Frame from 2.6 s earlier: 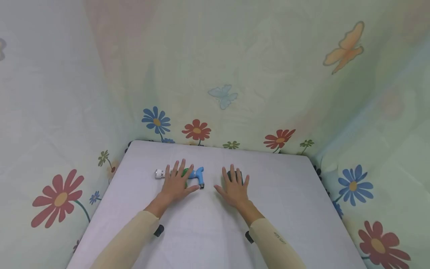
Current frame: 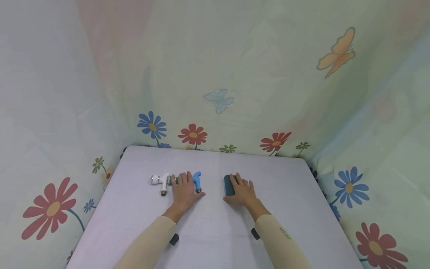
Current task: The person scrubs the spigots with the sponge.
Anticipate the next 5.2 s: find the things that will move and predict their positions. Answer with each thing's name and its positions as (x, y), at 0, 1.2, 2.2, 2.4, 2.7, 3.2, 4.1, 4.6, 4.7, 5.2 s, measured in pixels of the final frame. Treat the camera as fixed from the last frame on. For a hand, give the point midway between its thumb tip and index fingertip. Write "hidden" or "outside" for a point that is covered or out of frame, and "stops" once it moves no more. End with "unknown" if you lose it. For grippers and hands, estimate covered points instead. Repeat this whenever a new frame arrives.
dark blue sponge: (230, 185) (230, 185) (228, 184) (225, 180) (220, 176) (213, 177) (207, 178) stops
right hand: (237, 186) (236, 186) (238, 185) (235, 180) (228, 176) (221, 177) (213, 181) stops

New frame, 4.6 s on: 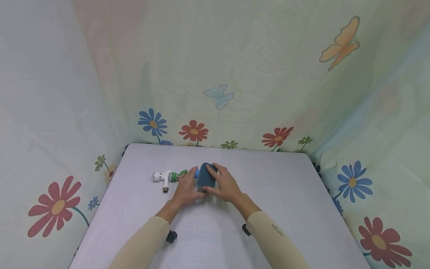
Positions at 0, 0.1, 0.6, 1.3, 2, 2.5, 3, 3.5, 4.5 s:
dark blue sponge: (207, 175) (207, 175) (209, 173) (212, 170) (217, 168) (214, 173) (208, 175) (207, 176) (210, 173)
right hand: (215, 177) (215, 176) (217, 175) (220, 172) (226, 168) (222, 175) (217, 178) (215, 179) (217, 175)

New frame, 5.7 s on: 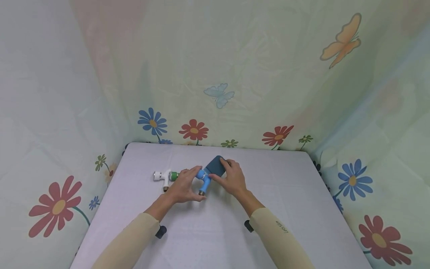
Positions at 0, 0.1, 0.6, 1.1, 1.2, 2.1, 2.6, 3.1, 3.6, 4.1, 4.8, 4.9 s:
blue plastic spigot: (205, 179) (205, 179) (205, 179) (199, 170) (199, 169) (202, 174) (200, 175) (200, 176) (197, 177) stops
dark blue sponge: (216, 167) (216, 167) (222, 167) (220, 169) (217, 172) (212, 175) (211, 175) (211, 176) (209, 176) (210, 176) (213, 172) (213, 172)
left hand: (214, 181) (213, 181) (213, 181) (208, 174) (208, 173) (213, 178) (213, 177) (214, 178) (211, 178) stops
right hand: (224, 167) (225, 166) (231, 167) (230, 169) (226, 172) (219, 176) (219, 176) (218, 178) (217, 178) (218, 178) (221, 173) (222, 173)

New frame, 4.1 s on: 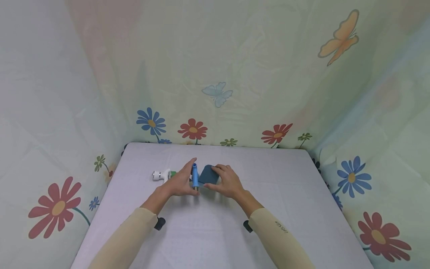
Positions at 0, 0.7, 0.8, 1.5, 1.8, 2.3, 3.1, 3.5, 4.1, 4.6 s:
dark blue sponge: (209, 175) (212, 171) (212, 171) (208, 172) (207, 172) (208, 171) (209, 168) (210, 167) (213, 166) (208, 170)
right hand: (217, 177) (220, 172) (221, 172) (216, 173) (215, 174) (215, 173) (216, 169) (218, 168) (221, 166) (215, 172)

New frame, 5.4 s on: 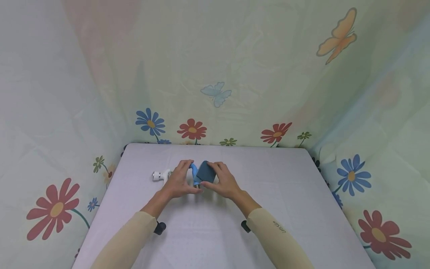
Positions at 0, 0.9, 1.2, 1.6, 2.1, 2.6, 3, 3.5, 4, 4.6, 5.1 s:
right hand: (213, 173) (214, 173) (214, 173) (214, 171) (215, 169) (216, 168) (220, 166) (218, 168) (216, 170) (219, 166) (221, 165)

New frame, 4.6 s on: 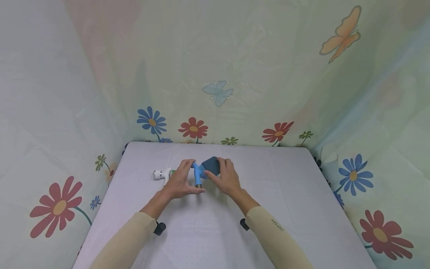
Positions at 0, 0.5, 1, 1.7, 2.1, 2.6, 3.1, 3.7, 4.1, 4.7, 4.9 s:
blue plastic spigot: (199, 173) (201, 175) (201, 176) (198, 177) (194, 180) (191, 184) (188, 189) (187, 194) (186, 195) (183, 196) (182, 196)
left hand: (210, 175) (212, 177) (213, 178) (209, 179) (204, 182) (200, 185) (197, 191) (197, 196) (194, 196) (191, 199) (191, 200)

